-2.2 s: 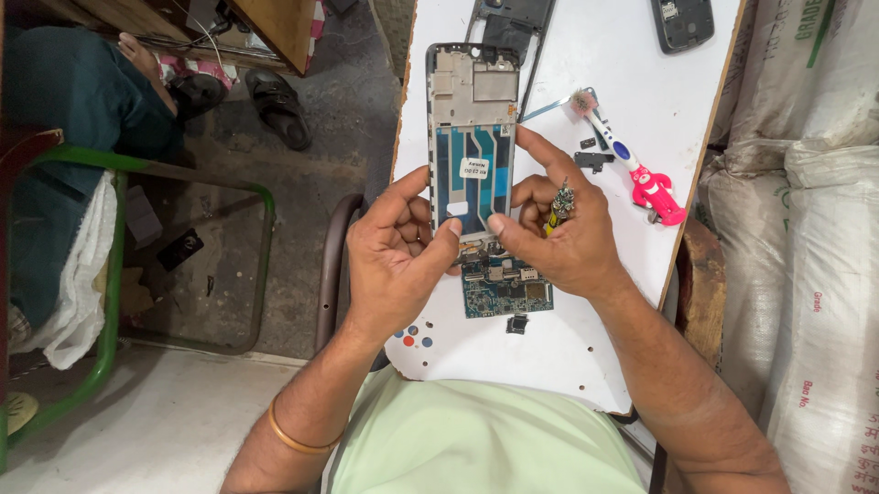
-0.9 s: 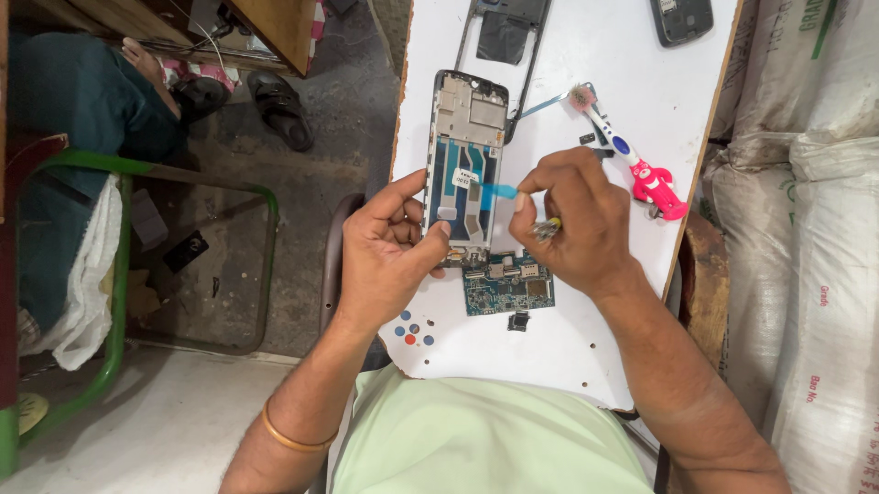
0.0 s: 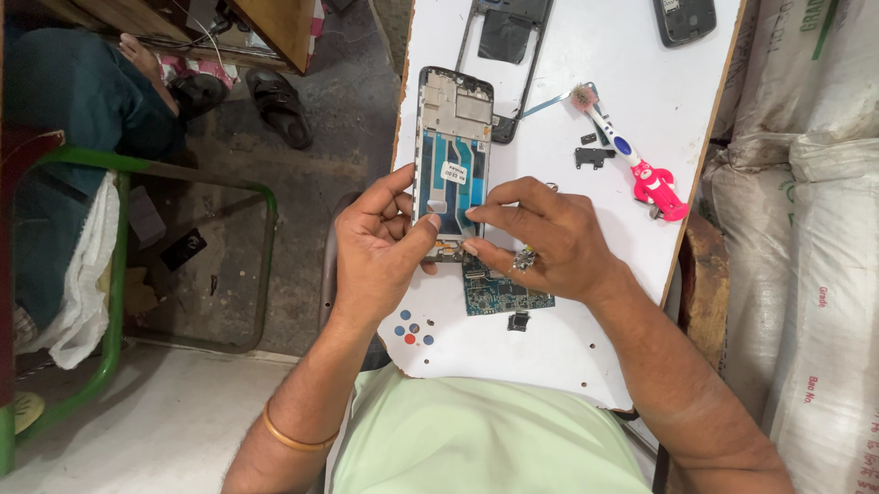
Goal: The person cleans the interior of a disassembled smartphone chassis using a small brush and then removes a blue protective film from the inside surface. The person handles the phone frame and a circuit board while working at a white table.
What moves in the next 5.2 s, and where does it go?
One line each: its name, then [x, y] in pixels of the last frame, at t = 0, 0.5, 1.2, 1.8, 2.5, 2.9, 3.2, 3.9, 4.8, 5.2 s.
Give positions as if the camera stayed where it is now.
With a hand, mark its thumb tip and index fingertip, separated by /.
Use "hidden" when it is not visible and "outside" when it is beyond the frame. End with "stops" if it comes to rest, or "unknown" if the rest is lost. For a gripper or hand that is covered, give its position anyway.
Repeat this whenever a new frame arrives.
smartphone chassis frame: [452, 163] [456, 168] [475, 177] [466, 174] [462, 172] [462, 172] [464, 173] [465, 173] [460, 168] [476, 155]
yellow screwdriver with screw-covered magnet: [525, 257] [526, 261] [568, 220] [575, 230] [546, 256] [536, 258] [529, 261] [522, 267] [530, 268] [594, 188]
bent teal protective film: [464, 185] [467, 191] [492, 176] [507, 149] [480, 177] [477, 179] [478, 181] [475, 186] [468, 193] [487, 189]
left hand: [433, 220]/[426, 166] [436, 221]/[429, 169] [444, 232]/[441, 181] [437, 227]/[432, 175] [434, 226]/[431, 174] [436, 227]/[431, 174] [436, 227]/[433, 174] [438, 227]/[433, 174] [433, 224]/[430, 171] [444, 228]/[441, 172]
right hand: [469, 249]/[475, 215] [472, 239]/[476, 214] [520, 182]/[521, 172] [522, 188]/[528, 180] [503, 210]/[505, 204] [495, 213]/[496, 209] [490, 219]/[493, 215] [477, 226]/[483, 219] [480, 238]/[484, 219] [534, 174]/[536, 140]

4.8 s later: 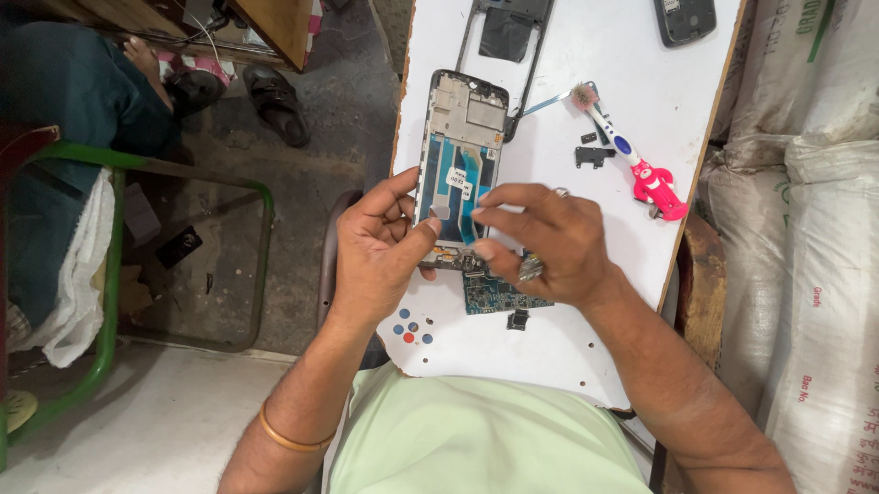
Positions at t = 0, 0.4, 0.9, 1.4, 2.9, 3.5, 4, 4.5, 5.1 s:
smartphone chassis frame: [460, 167] [476, 154] [463, 159] [457, 163] stops
yellow screwdriver with screw-covered magnet: [530, 268] [594, 188] [559, 208] [550, 214] stops
bent teal protective film: [468, 192] [487, 188] [478, 189] [472, 190] stops
left hand: [433, 223]/[431, 170] [444, 227]/[441, 171] [447, 201]/[421, 142] [461, 186]/[455, 156] [455, 171]/[450, 164] [452, 173]/[447, 169] [453, 184]/[448, 179] [449, 182]/[445, 172] [455, 162]/[448, 153]
right hand: [480, 238]/[484, 219] [535, 174]/[537, 139] [505, 201]/[495, 186] [499, 204]/[492, 189] [495, 210]/[486, 192] stops

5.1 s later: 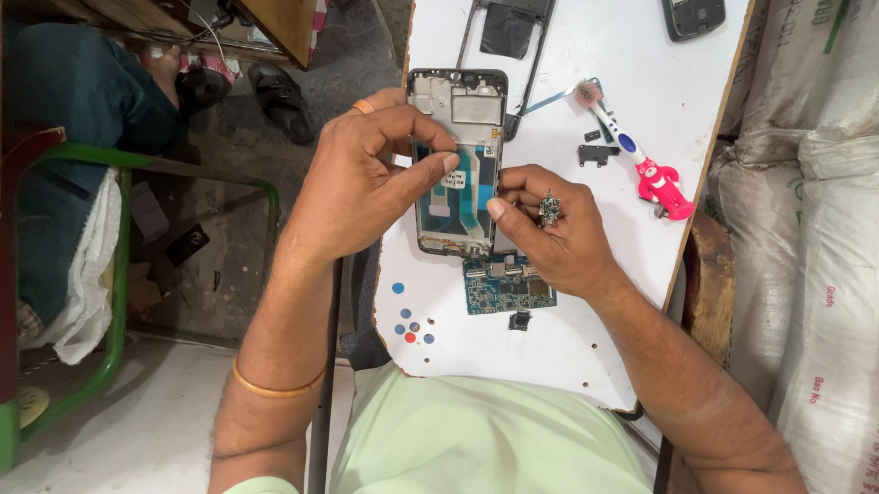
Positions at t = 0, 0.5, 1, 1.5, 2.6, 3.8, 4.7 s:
yellow screwdriver with screw-covered magnet: [548, 210] [548, 208] [557, 202] [537, 226] [532, 260] [529, 258] [518, 265]
left hand: [455, 159]/[448, 150] [458, 157]/[443, 149] [445, 168]/[435, 127] [441, 166]/[428, 127] [451, 167]/[441, 137] [448, 163]/[438, 143] [446, 163]/[433, 147]
right hand: [494, 206]/[483, 190] [495, 205]/[483, 189] [502, 197]/[491, 176] [476, 219]/[500, 193] [487, 218]/[504, 220] [489, 218]/[501, 219] [485, 223]/[492, 221]

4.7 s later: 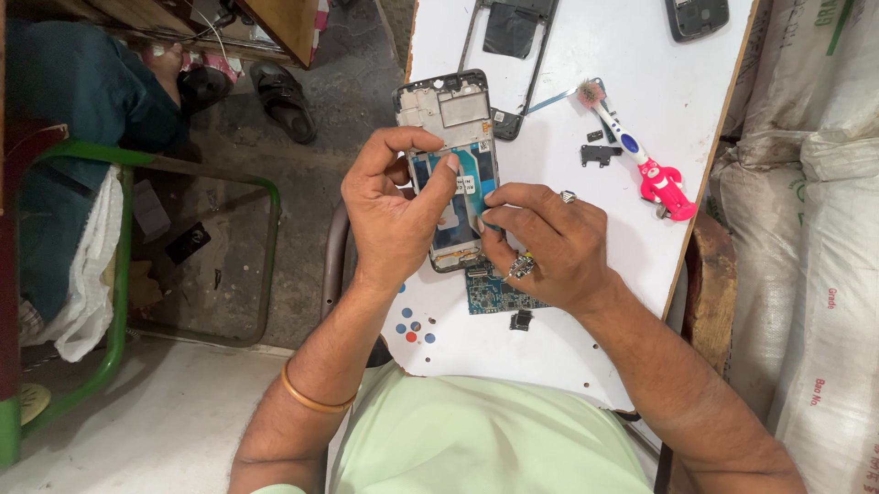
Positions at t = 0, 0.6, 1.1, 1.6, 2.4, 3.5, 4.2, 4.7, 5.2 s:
smartphone chassis frame: [450, 167] [433, 154] [468, 165] [463, 161] [476, 157] [454, 158] [462, 168] [449, 164] [448, 166]
yellow screwdriver with screw-covered magnet: [522, 265] [571, 233] [565, 200] [559, 204] [580, 199] [568, 202] [538, 220] [549, 223] [552, 221]
bent teal protective film: [472, 188] [449, 183] [489, 188] [489, 188] [491, 174] stops
left hand: [450, 162]/[437, 146] [431, 146]/[411, 130] [467, 161]/[453, 146] [478, 163]/[453, 128] [457, 149]/[443, 97] [450, 162]/[453, 125] [453, 156]/[481, 112] [423, 135]/[488, 112] [441, 171]/[461, 106]
right hand: [489, 222]/[497, 220] [514, 208]/[515, 186] [492, 220]/[493, 175] [490, 233]/[491, 176] [531, 187]/[504, 173] [514, 200]/[501, 181] [505, 228]/[505, 206] [506, 221]/[497, 193] [503, 230]/[500, 187]

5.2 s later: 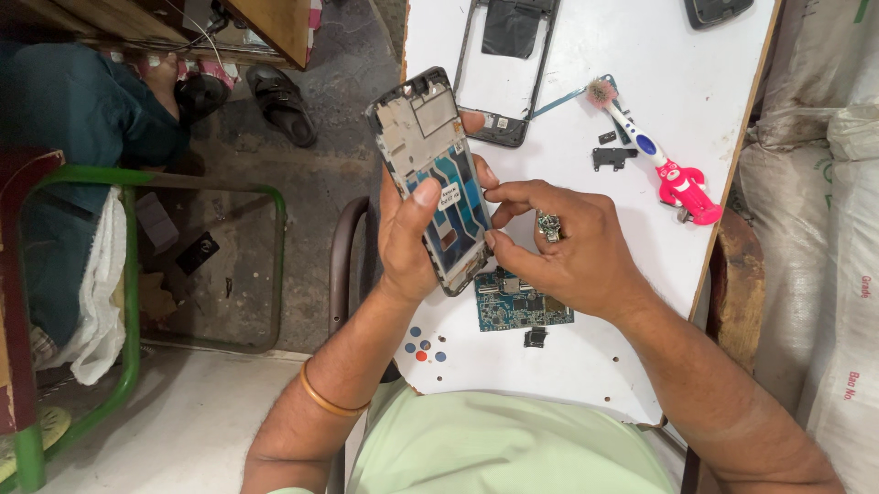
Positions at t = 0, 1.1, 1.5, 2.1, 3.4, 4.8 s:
smartphone chassis frame: [435, 180] [444, 179] [453, 183] [459, 187] [441, 176] [443, 177]
yellow screwdriver with screw-covered magnet: [548, 226] [556, 234] [600, 199] [602, 195] [540, 222] [529, 236]
straight blue protective film strip: [474, 191] [484, 198] [496, 200] [480, 200] stops
left hand: [427, 187]/[447, 116] [425, 158]/[465, 111] [434, 164]/[482, 115] [446, 174]/[481, 122] [426, 165]/[445, 112] [435, 160]/[445, 109]
right hand: [498, 238]/[493, 194] [513, 221]/[505, 208] [534, 198]/[526, 188] [536, 186]/[535, 174] [494, 229]/[494, 205] [494, 215]/[496, 192]

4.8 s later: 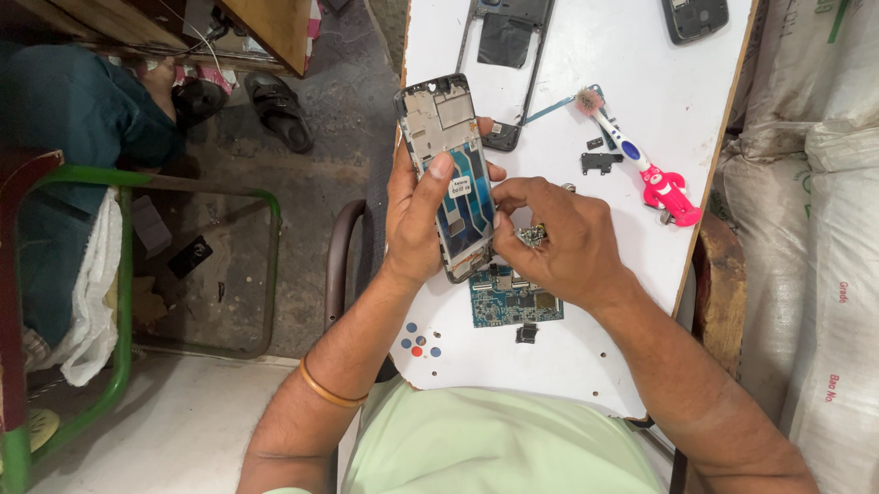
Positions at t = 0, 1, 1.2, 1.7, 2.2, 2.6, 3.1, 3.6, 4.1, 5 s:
smartphone chassis frame: [449, 177] [458, 179] [462, 183] [441, 175] [457, 180] [455, 180] [458, 183] [483, 194] stops
yellow screwdriver with screw-covered magnet: [532, 236] [529, 235] [540, 231] [555, 226] [522, 224] [517, 239] [573, 215] [607, 196] [592, 194] [610, 204]
straight blue protective film strip: [482, 189] [482, 189] [492, 196] [481, 192] [481, 192] [481, 192] [491, 196] [522, 178] [528, 174] [544, 175]
left hand: [443, 160]/[452, 113] [457, 169]/[471, 124] [454, 173]/[475, 126] [407, 157]/[448, 114] [451, 179]/[461, 121] [448, 176]/[463, 123] [434, 162]/[463, 115] [468, 175]/[501, 144] [461, 173]/[495, 136] [461, 164]/[502, 136]
right hand: [497, 215]/[500, 193] [497, 216]/[504, 194] [500, 210]/[504, 188] [502, 224]/[508, 209] [499, 231]/[507, 209] [495, 236]/[505, 219] [520, 210]/[510, 201] [531, 192]/[538, 165] [523, 197]/[537, 139] [543, 183]/[548, 171]

